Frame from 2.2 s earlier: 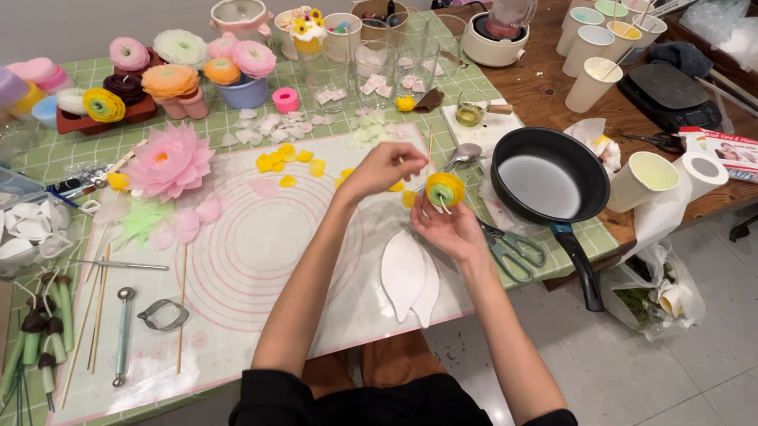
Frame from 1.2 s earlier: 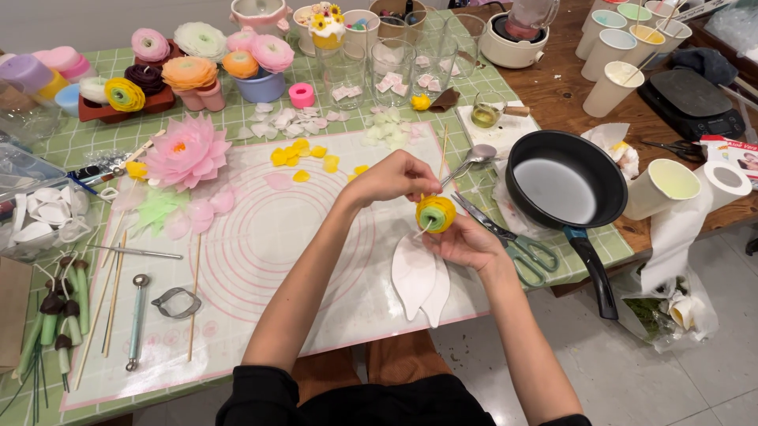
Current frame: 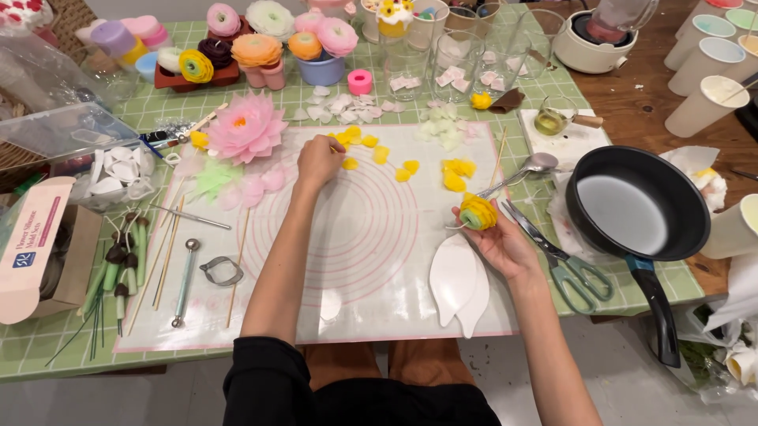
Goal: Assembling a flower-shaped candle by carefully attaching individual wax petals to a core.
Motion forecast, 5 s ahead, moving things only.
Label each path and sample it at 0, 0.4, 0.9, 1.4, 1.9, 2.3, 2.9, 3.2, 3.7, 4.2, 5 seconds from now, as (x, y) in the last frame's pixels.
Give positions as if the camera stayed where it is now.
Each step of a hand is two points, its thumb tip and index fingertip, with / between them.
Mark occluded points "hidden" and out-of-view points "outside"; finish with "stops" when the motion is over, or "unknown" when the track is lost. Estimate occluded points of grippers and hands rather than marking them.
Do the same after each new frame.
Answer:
yellow flower candle with green core: (477, 213) (477, 215) (475, 220) (477, 220) (484, 225) (482, 223) (476, 224) (478, 224) (492, 225) (474, 221) (480, 225)
yellow wax petal: (411, 167) (411, 167) (411, 167) (411, 167) (411, 167) (411, 167) (408, 167) (476, 150) (561, 151) (497, 140) (581, 182)
yellow wax petal: (351, 163) (351, 163) (351, 163) (360, 157) (369, 158) (376, 159) (361, 163) stops
left hand: (342, 156)/(341, 152) (349, 170)/(345, 157) (340, 146)/(337, 144) (354, 159)/(350, 154) (377, 153)/(378, 147) (376, 153)/(377, 146) (400, 165)/(404, 160) (463, 151)/(468, 143) (548, 152)/(548, 147) (487, 141)/(488, 139) (575, 179)/(579, 172)
right hand: (497, 202)/(471, 201) (497, 203)/(468, 201) (494, 208)/(469, 206) (495, 210)/(471, 204) (500, 209)/(475, 209) (500, 208)/(477, 208) (496, 211)/(472, 206) (496, 212)/(475, 207) (516, 214)/(497, 209) (498, 213)/(472, 204) (498, 210)/(482, 202)

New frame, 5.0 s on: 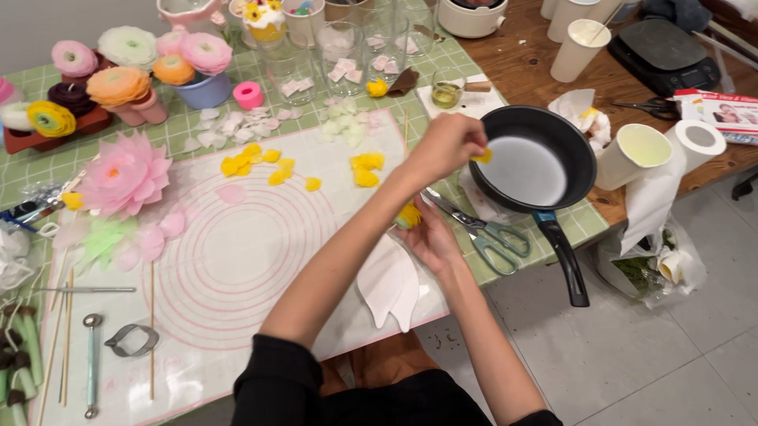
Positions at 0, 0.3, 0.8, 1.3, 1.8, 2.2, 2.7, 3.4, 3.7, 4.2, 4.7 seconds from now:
yellow wax petal: (483, 155) (511, 160) (504, 155) (495, 149) (372, 205) (372, 211) (378, 175) (414, 170) (432, 167) (468, 162) (488, 173)
left hand: (481, 151)/(483, 144) (503, 151)/(505, 149) (500, 163)/(506, 159) (490, 148)/(492, 141) (359, 174)/(359, 169) (362, 206)/(370, 194) (377, 177)/(384, 172) (409, 198)/(408, 192) (406, 202)/(408, 197) (464, 159)/(460, 153) (512, 158)/(518, 159)

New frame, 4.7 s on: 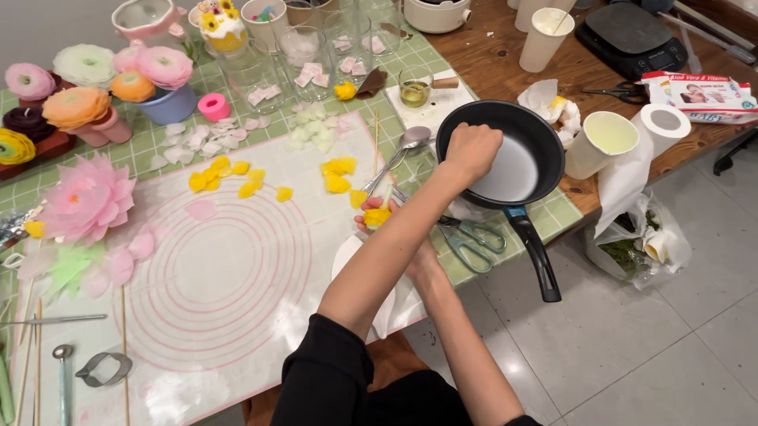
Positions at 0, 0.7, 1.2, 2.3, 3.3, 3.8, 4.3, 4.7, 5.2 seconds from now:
yellow wax petal: (449, 172) (476, 183) (373, 207) hidden hidden hidden hidden hidden hidden
left hand: (479, 153)/(485, 153) (468, 175)/(475, 172) (363, 205)/(364, 201) (364, 218)/(372, 214) (366, 218)/(373, 211) (362, 217)/(373, 206) (367, 208)/(372, 202) (374, 208)/(369, 203) (376, 208)/(369, 204)

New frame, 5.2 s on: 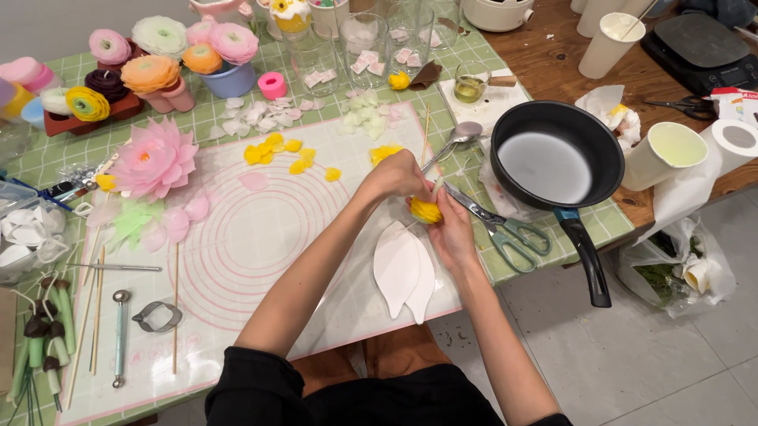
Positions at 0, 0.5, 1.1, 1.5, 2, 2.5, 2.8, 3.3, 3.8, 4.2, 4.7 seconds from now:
left hand: (430, 196)/(422, 191) (430, 194)/(423, 193) (429, 187)/(420, 187) (429, 198)/(418, 189) (431, 198)/(420, 190) (434, 200)/(423, 191) (435, 196)/(425, 186) (437, 196)/(426, 188) (437, 181)/(422, 180) (436, 197)/(427, 177) (435, 199)/(427, 183)

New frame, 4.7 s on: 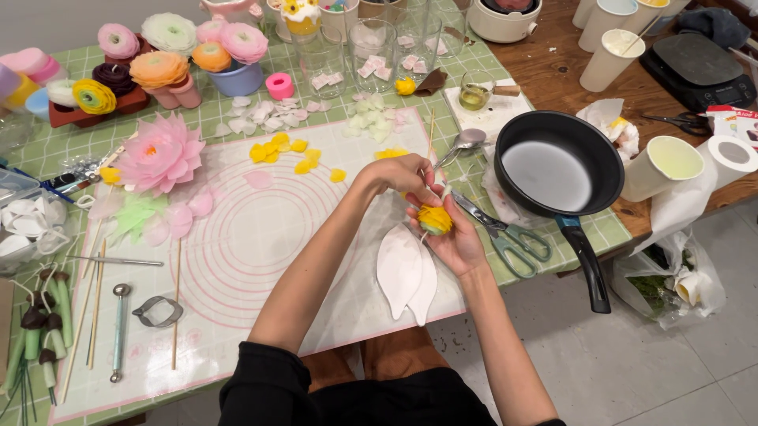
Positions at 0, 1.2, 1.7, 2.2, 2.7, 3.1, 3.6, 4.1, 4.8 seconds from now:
yellow flower candle with green core: (435, 220) (440, 216) (444, 216) (466, 211) (474, 201) (469, 195) (463, 197) (465, 199) (469, 203)
left hand: (437, 203)/(429, 187) (434, 189)/(439, 189) (437, 199)/(442, 196) (433, 142)/(433, 153) (441, 182)/(442, 165) (439, 194)/(443, 164) (461, 224)/(452, 158) (455, 221)/(461, 172) (446, 200)/(450, 191)
right hand: (452, 195)/(426, 188) (451, 205)/(432, 196) (453, 206)/(434, 199) (478, 201)/(469, 194) (478, 203)/(464, 192) (471, 201)/(461, 189) (462, 204)/(451, 191) (467, 203)/(452, 190) (471, 203)/(460, 191)

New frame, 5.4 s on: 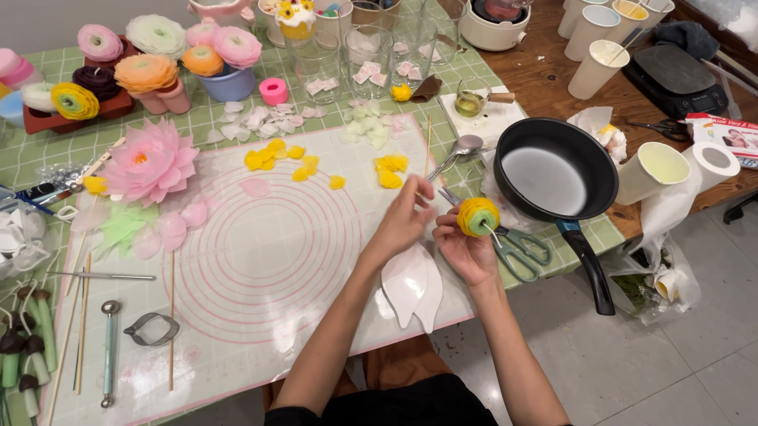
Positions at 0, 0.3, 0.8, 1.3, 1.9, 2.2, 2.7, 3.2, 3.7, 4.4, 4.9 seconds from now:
yellow flower candle with green core: (477, 217) (467, 225) (464, 236) (460, 242) (451, 247) (447, 249) (463, 207) (455, 214) (442, 237) (440, 241) (439, 247)
left hand: (430, 194)/(424, 205) (450, 225)/(455, 209) (447, 222)/(455, 217) (449, 225)/(451, 225) (449, 226)/(446, 230) (449, 234)/(442, 238) (444, 222)/(448, 191) (437, 212)/(445, 200) (438, 221)/(440, 220) (432, 228)/(435, 225) (434, 234)/(436, 230)
right hand: (476, 220)/(466, 203) (473, 219)/(460, 211) (473, 217)/(458, 213) (463, 228)/(456, 226) (454, 230)/(441, 233) (449, 234)/(439, 236) (467, 210)/(454, 198) (468, 209)/(449, 210) (452, 222)/(434, 220) (451, 219)/(435, 223) (446, 223)/(432, 230)

